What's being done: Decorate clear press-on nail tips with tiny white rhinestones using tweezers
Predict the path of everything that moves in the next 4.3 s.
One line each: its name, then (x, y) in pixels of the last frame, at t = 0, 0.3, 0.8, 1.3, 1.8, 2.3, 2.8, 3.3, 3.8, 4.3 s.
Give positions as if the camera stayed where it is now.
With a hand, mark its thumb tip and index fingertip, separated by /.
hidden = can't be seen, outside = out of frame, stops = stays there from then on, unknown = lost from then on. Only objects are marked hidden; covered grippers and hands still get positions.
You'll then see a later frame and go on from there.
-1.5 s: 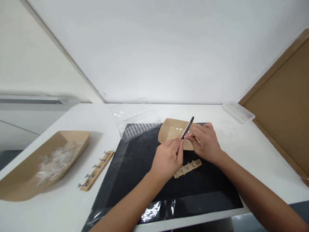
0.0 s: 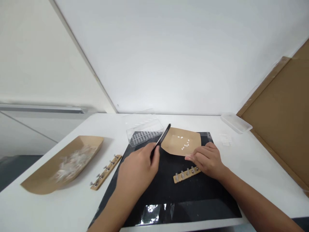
black nail file: (159, 142) (141, 161) (144, 161) stops
clear press-on nail tip: (186, 158) (186, 158) (186, 159) (189, 157) (191, 161) stops
left hand: (156, 148)/(156, 149) (139, 164)/(138, 173) (181, 151)/(179, 157) (187, 157)/(188, 157) (190, 161)/(187, 162) (190, 161)/(185, 159) (191, 163)/(189, 160) (191, 163)/(189, 161) (191, 164)/(190, 163) (191, 161)/(192, 164)
right hand: (188, 156)/(198, 162) (188, 157)/(198, 162) (188, 158)/(196, 163) (190, 159)/(200, 170) (187, 165)/(197, 161) (186, 169)/(191, 160) (189, 169)/(191, 161) (188, 167)/(189, 154) (187, 165)/(189, 159) (188, 166)/(193, 163)

